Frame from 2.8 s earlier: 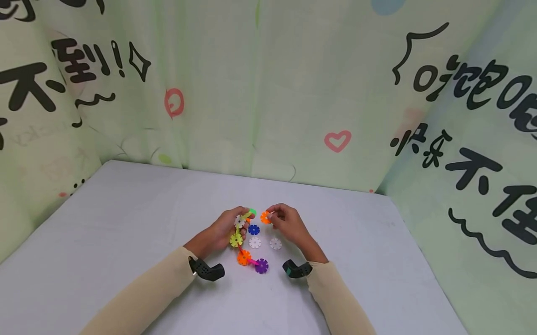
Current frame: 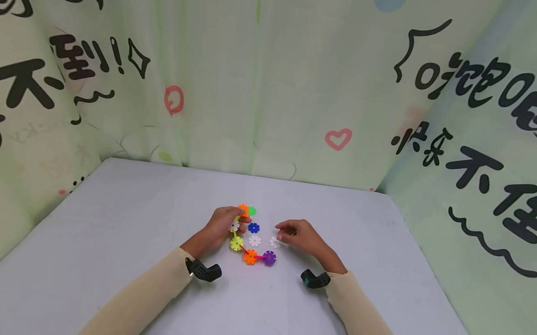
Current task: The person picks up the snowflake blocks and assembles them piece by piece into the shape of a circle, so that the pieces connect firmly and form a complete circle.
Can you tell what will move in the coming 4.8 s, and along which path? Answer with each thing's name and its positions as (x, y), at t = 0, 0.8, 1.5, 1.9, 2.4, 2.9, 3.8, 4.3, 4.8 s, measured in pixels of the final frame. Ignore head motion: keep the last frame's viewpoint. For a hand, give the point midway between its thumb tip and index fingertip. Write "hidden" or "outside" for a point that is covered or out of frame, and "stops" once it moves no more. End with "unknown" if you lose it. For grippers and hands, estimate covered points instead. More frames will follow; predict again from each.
multicolored snowflake block chain: (237, 244) (235, 247) (231, 250) (234, 249) (234, 252) (233, 251) (236, 251) (236, 253) (239, 256)
orange snowflake block: (243, 209) (243, 215) (245, 220) (245, 220) (248, 222) (247, 222) (238, 218) (237, 222) (238, 223)
white snowflake block: (275, 242) (276, 240) (269, 226) (264, 222) (257, 218) (253, 218) (245, 213) hidden hidden
right hand: (284, 232) (284, 239) (275, 223) (270, 219) (266, 216) (263, 217) (265, 220) (259, 228) (263, 224)

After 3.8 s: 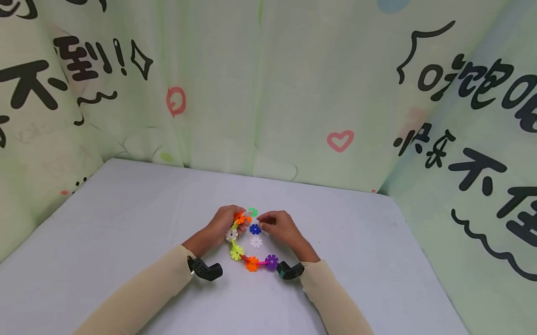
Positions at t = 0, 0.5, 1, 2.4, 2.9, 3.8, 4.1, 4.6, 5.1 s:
orange snowflake block: (240, 219) (238, 223) (240, 224) (243, 226) (243, 225) (240, 223) (233, 224) (229, 227) (228, 227)
blue snowflake block: (255, 229) (254, 229) (258, 227) (259, 216) (258, 214) (252, 211) (244, 210) (238, 213) (237, 214)
left hand: (250, 210) (255, 211) (256, 214) (260, 215) (260, 215) (256, 210) (250, 209) (246, 205) (246, 205)
right hand: (267, 221) (261, 229) (265, 226) (267, 210) (266, 210) (270, 209) (267, 210) (265, 207) (260, 209)

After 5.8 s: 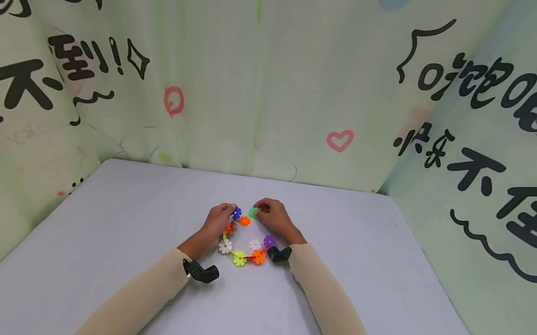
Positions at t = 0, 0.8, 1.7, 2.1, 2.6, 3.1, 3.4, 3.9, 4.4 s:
multicolored snowflake block chain: (239, 259) (245, 261) (246, 263) (247, 263) (245, 263) (248, 261) stops
orange snowflake block: (229, 228) (236, 229) (237, 230) (236, 231) (230, 232) (225, 233) stops
green snowflake block: (253, 213) (258, 214) (253, 213) (250, 212) (247, 211) (240, 212) stops
left hand: (245, 205) (255, 208) (256, 209) (255, 208) (250, 208) (246, 206) (250, 207) stops
right hand: (263, 209) (267, 211) (263, 211) (262, 211) (258, 208) (256, 216) (254, 215) (254, 224) (262, 220)

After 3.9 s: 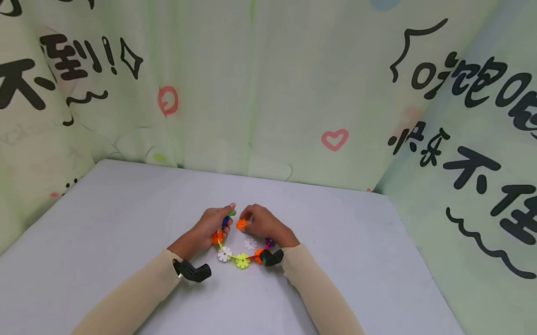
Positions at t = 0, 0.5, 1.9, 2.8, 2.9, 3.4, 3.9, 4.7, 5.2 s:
orange snowflake block: (217, 237) (222, 237) (224, 238) (220, 241) (221, 242) (222, 240) (219, 245) (219, 249) (218, 252)
green snowflake block: (232, 213) (235, 213) (240, 215) (238, 217) (238, 216) hidden hidden (232, 228) (231, 230)
orange snowflake block: (242, 224) (248, 225) (248, 213) (244, 214) (244, 215) (244, 212) (237, 216) (238, 221) (238, 224)
right hand: (249, 224) (258, 220) (258, 206) (254, 209) (254, 209) (256, 207) (258, 226) (258, 240) (260, 230)

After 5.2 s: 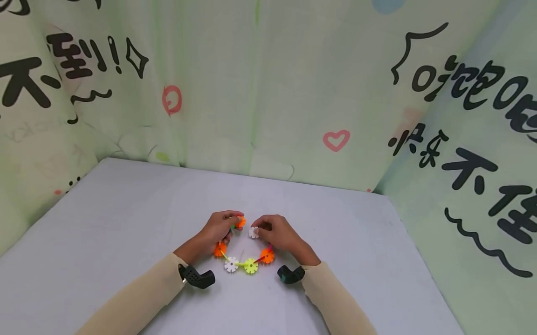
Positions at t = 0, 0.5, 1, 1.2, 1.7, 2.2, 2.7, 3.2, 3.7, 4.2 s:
multicolored snowflake block chain: (251, 266) (255, 267) (256, 266) (256, 268) (255, 267) (256, 240) (256, 239) (256, 243) (256, 247) (257, 254)
orange snowflake block: (220, 250) (224, 250) (226, 250) (226, 249) (226, 247) (222, 235) (223, 234) (224, 238) (224, 240) (226, 246)
orange snowflake block: (241, 222) (246, 223) (246, 221) (246, 220) (245, 220) (231, 203) (231, 202) (236, 207) (239, 211) (241, 217)
white snowflake block: (253, 233) (259, 222) (257, 220) (255, 220) (252, 219) (238, 200) (237, 198) (244, 206) (247, 211) (247, 217)
left hand: (249, 216) (254, 217) (255, 215) (255, 214) (254, 212) (239, 197) (238, 196) (244, 201) (248, 203) (250, 209)
right hand: (262, 228) (266, 218) (266, 220) (264, 219) (261, 218) (279, 201) (270, 206) (265, 209) (264, 214) (264, 219)

